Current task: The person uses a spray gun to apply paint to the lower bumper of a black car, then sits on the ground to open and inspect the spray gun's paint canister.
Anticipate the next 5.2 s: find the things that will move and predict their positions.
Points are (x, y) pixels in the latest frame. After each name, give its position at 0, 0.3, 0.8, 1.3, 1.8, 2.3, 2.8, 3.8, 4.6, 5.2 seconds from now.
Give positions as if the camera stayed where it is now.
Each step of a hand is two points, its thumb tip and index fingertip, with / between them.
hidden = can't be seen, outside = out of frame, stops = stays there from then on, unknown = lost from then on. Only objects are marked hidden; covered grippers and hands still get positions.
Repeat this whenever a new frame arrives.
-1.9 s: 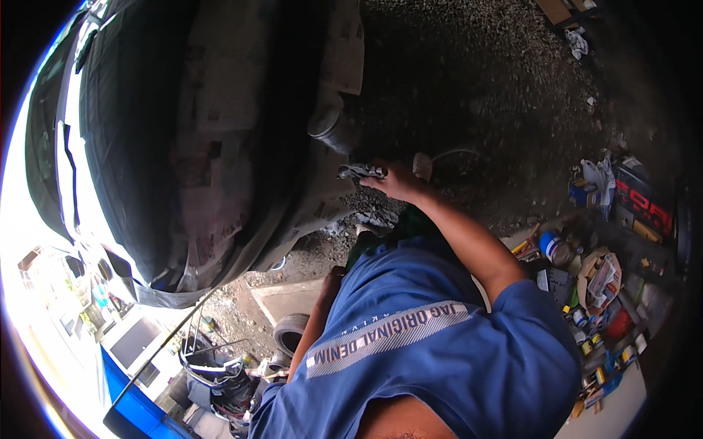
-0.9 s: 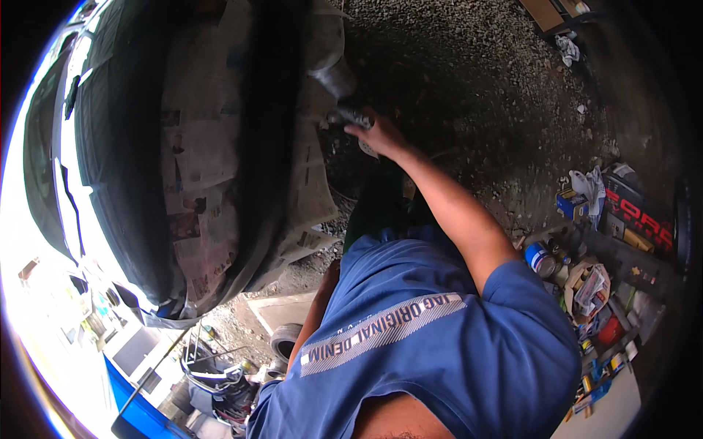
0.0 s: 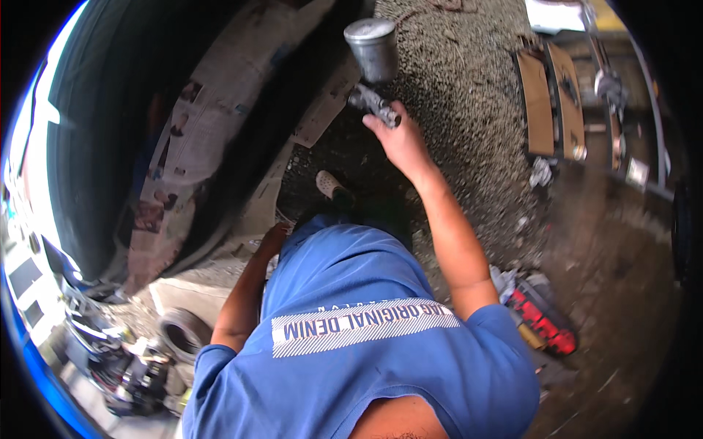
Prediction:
metal spray gun with paint cup: (376, 81) (347, 94) outside outside (287, 122) (208, 249) (332, 63) outside outside outside
round metal paint cup lid: (369, 30) (324, 46) outside outside (252, 83) (165, 231) (305, 15) hidden outside outside
long reddish air hose: hidden hidden (464, 95) (453, 111) (393, 203) (320, 276) (337, 260) (393, 113) (406, 133) (421, 166)
left hand: (287, 236)/(289, 229) (301, 234)/(305, 227) (330, 266)/(332, 262) (388, 285)/(384, 286) (373, 301)/(370, 292) (359, 325)/(359, 318) (337, 294)/(335, 289) (371, 217)/(371, 222) (393, 217)/(390, 217) (414, 255)/(409, 252)
right hand: (367, 120)/(381, 114) (355, 130)/(366, 131) (406, 1)/(414, 3) (390, 28)/(398, 27) (289, 155)/(302, 156) (232, 272)/(239, 260) (340, 100)/(351, 88) outside (442, 3)/(439, 0) (436, 15)/(435, 11)

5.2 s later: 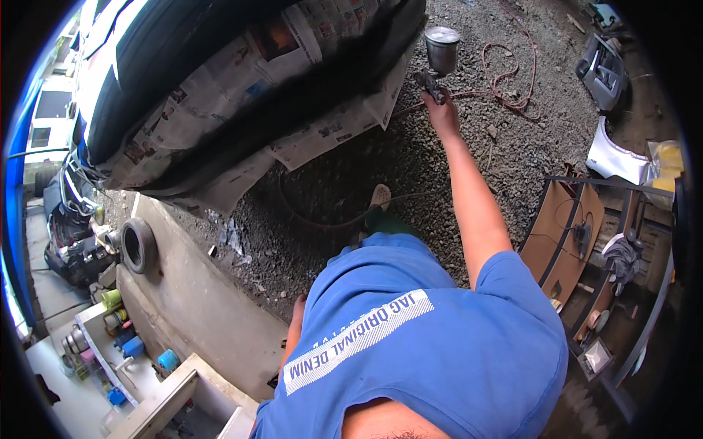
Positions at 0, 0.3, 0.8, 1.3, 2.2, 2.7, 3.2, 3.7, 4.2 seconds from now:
metal spray gun with paint cup: (437, 72) (394, 110) (441, 218) (545, 142) (553, 34) outside outside outside outside
round metal paint cup lid: (443, 35) (391, 69) (429, 197) (547, 119) (560, 21) outside outside outside outside
long reddish air hose: (324, 225) (324, 235) (370, 210) (508, 145) (526, 34) outside outside outside outside
left hand: (310, 297)/(310, 293) (317, 312)/(318, 309) (323, 270)/(324, 270) (424, 180)/(418, 180) (452, 72)/(447, 77) (447, 70)/(442, 74) (480, 58)/(480, 65) (503, 56)/(501, 61) (504, 53)/(501, 57)
right hand: (418, 92)/(428, 89) (403, 143)/(411, 138) (447, 247)/(447, 222) (544, 170)/(542, 155) (552, 46)/(550, 40) (513, 7)/outside outside outside outside

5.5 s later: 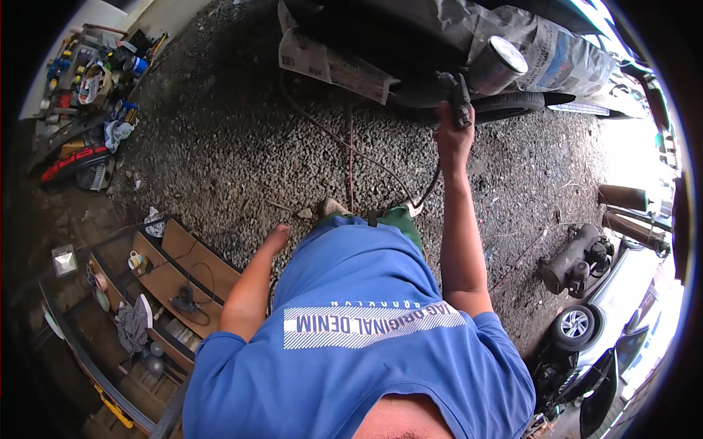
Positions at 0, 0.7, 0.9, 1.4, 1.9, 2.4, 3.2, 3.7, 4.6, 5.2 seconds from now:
metal spray gun with paint cup: (475, 86) (310, 71) (242, 139) (219, 92) (174, 57) (139, 60) (80, 107) (86, 109) (95, 47) (76, 44)
round metal paint cup lid: (507, 55) (310, 22) (220, 106) (210, 67) (151, 29) hidden (63, 98) (79, 108) (92, 38) hidden
long reddish air hose: (379, 167) (347, 188) (327, 172) (280, 136) (219, 88) (150, 87) (107, 99) (102, 98) (100, 53) (75, 60)
left hand: (283, 233)/(287, 231) (267, 217)/(267, 209) (247, 186)/(243, 174) (231, 102)/(230, 101) (207, 70)/(187, 64) (146, 75)/(130, 74) (99, 102)/(93, 107) (91, 104)/(94, 107) (100, 59)/(106, 56) (86, 51)/(89, 50)
right hand: (444, 104)/(456, 98) (309, 120)/(308, 101) (266, 176)/(248, 152) (225, 81)/(218, 71) (148, 49)/(143, 33) unknown

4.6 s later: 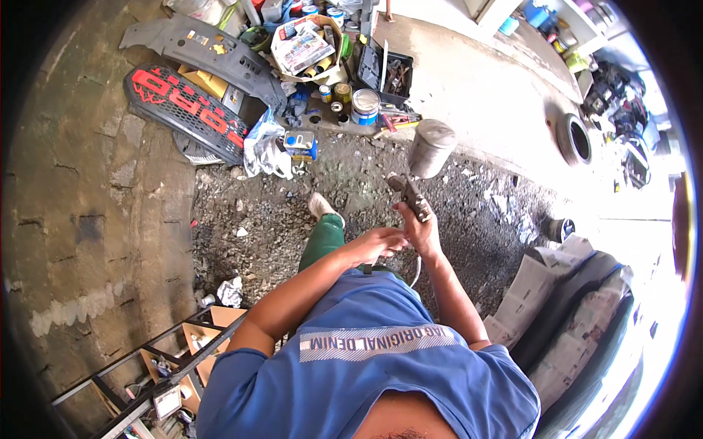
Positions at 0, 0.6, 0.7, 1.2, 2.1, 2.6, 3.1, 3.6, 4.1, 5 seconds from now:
metal spray gun with paint cup: (420, 173) (413, 62) (401, 52) (371, 65) (355, 100) (353, 100) (351, 99) (350, 98) stops
round metal paint cup lid: (437, 134) (443, 26) (428, 16) (372, 48) (345, 85) (342, 84) (339, 82) (335, 82) (334, 80) (340, 79)
long reddish air hose: (417, 274) (385, 151) (378, 135) (379, 111) hidden hidden hidden hidden hidden (402, 139)
left hand: (400, 237)/(407, 235) (406, 139)/(409, 147) (400, 126)/(405, 134) (392, 123)/(394, 123) (354, 146)/(355, 143) (349, 147)/(350, 146) (350, 153)/(350, 151) (347, 150)/(347, 149) (346, 150)/(346, 148) (337, 148)/(338, 147)
right hand: (403, 207)/(403, 199) (403, 86)/(395, 96) (395, 74)/(386, 85) (374, 86)/(373, 68) (356, 113)/(361, 109) (353, 113)/(361, 110) (351, 112)/(361, 109) (347, 109)/(359, 108) (346, 107)/(358, 105) (343, 107)/(353, 108)

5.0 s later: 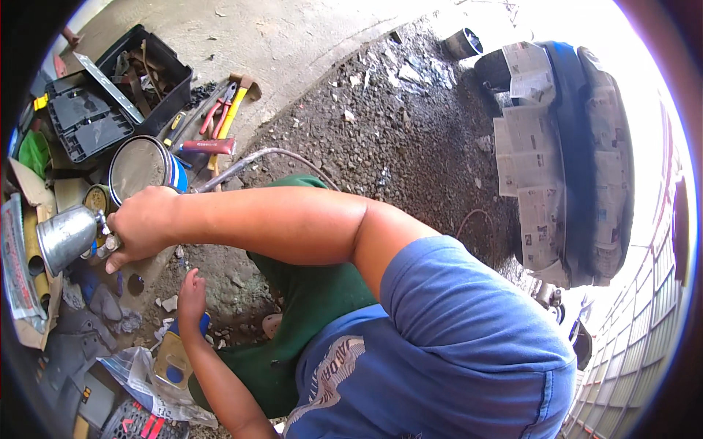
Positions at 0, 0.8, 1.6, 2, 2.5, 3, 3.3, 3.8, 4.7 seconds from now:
long reddish air hose: (275, 151) (279, 149) (271, 149) (230, 169) hidden hidden hidden hidden hidden
right hand: (117, 277)/(130, 234) (117, 280)/(130, 236) (118, 282)/(131, 239) (117, 269)/(131, 224) (119, 261)/(130, 212) (119, 261)/(129, 211) (120, 262)/(130, 212) (121, 264)/(130, 207) (123, 263)/(131, 206)

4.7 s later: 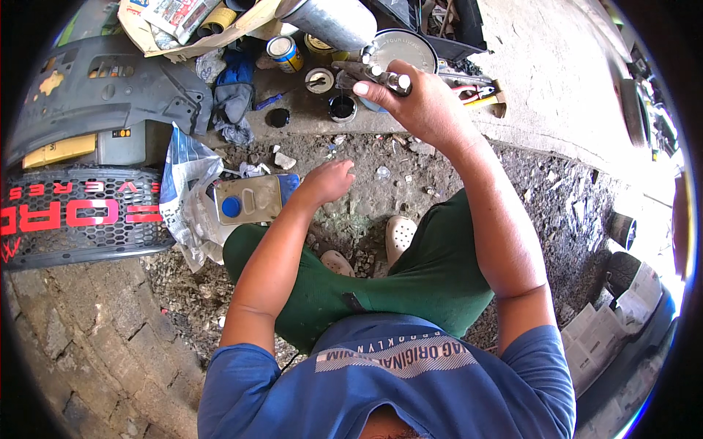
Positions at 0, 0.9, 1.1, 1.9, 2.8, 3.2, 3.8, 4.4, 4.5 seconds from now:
metal spray gun with paint cup: (359, 53) (359, 53) (356, 51) (343, 46) (345, 46) (350, 49) stops

